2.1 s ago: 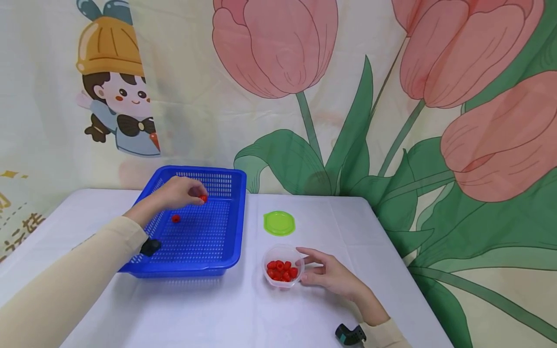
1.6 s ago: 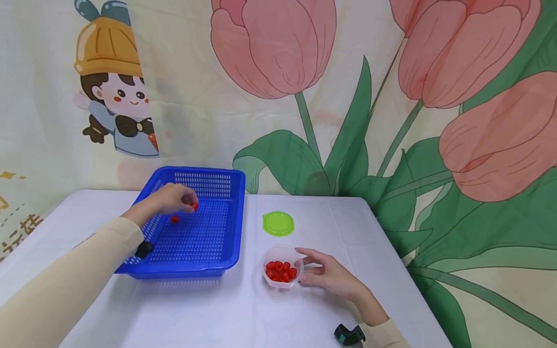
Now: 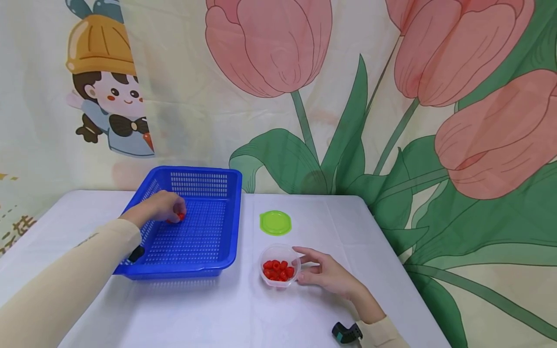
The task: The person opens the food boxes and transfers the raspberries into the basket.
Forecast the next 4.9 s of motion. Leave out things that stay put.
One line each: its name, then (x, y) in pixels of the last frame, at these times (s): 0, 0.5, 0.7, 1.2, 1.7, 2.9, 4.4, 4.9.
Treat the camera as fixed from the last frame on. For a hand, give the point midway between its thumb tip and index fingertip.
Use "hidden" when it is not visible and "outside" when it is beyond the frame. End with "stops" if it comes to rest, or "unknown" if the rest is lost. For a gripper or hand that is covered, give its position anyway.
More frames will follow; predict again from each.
left hand: (171, 216) (172, 216) (175, 214) (199, 205) (231, 213) (274, 262) (277, 270) (276, 270)

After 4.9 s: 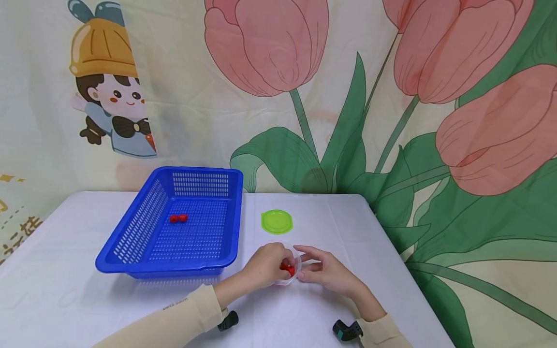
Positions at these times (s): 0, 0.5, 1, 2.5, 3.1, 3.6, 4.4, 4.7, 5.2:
red raspberry: hidden (285, 264) (288, 259) (209, 196) (201, 207) (196, 213) (190, 221) stops
left hand: (277, 269) (278, 267) (277, 258) (197, 195) (191, 206) (185, 212) (181, 218) stops

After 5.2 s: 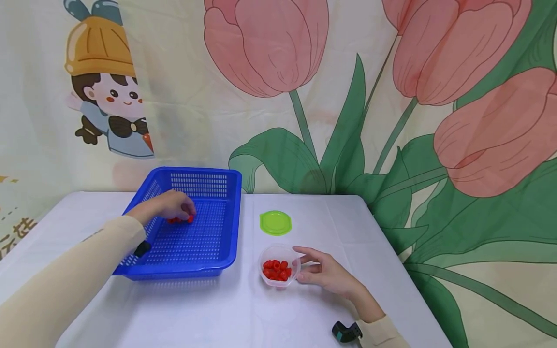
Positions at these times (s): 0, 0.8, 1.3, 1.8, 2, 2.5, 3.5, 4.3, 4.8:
left hand: (181, 214) (205, 201) (236, 216) (255, 240) (255, 245) (261, 252) (267, 263) stops

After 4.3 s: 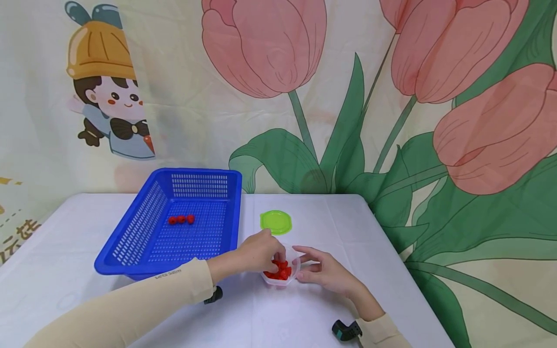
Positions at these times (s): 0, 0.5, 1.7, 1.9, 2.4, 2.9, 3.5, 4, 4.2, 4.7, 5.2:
red raspberry: (278, 264) (278, 263) (268, 247) (267, 244) (258, 232) (245, 219) (242, 222) (231, 198) (225, 195) (212, 195) (207, 206)
left hand: (267, 264) (267, 264) (258, 248) (256, 245) (247, 233) (234, 221) (231, 224) (219, 201) (214, 198) (202, 198) (196, 207)

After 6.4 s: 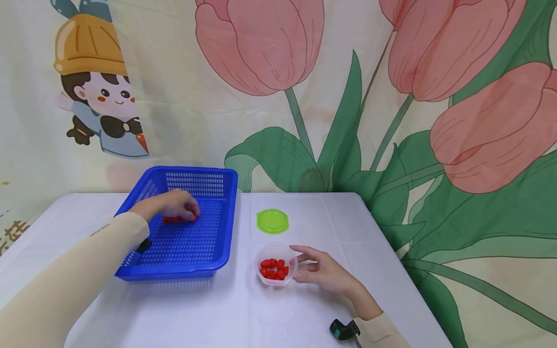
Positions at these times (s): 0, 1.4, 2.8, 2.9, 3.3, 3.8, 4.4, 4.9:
left hand: (186, 216) (229, 217) (267, 261) stops

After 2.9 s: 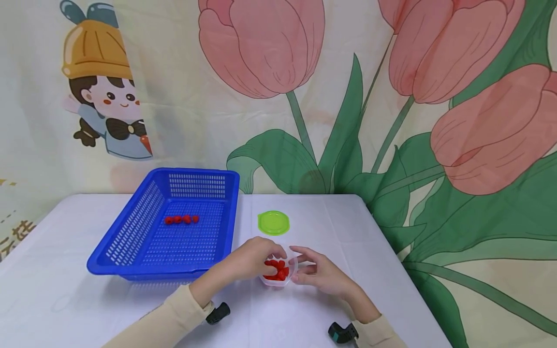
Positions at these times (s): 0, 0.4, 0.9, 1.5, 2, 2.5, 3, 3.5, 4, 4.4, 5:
red raspberry: hidden hidden hidden hidden (278, 263) (280, 262) (274, 250) (253, 209) (219, 184) (207, 188) (208, 193)
left hand: (267, 262) (267, 264) (268, 265) (268, 265) (269, 264) (268, 262) (262, 251) (241, 212) (209, 187) (197, 189) (197, 195)

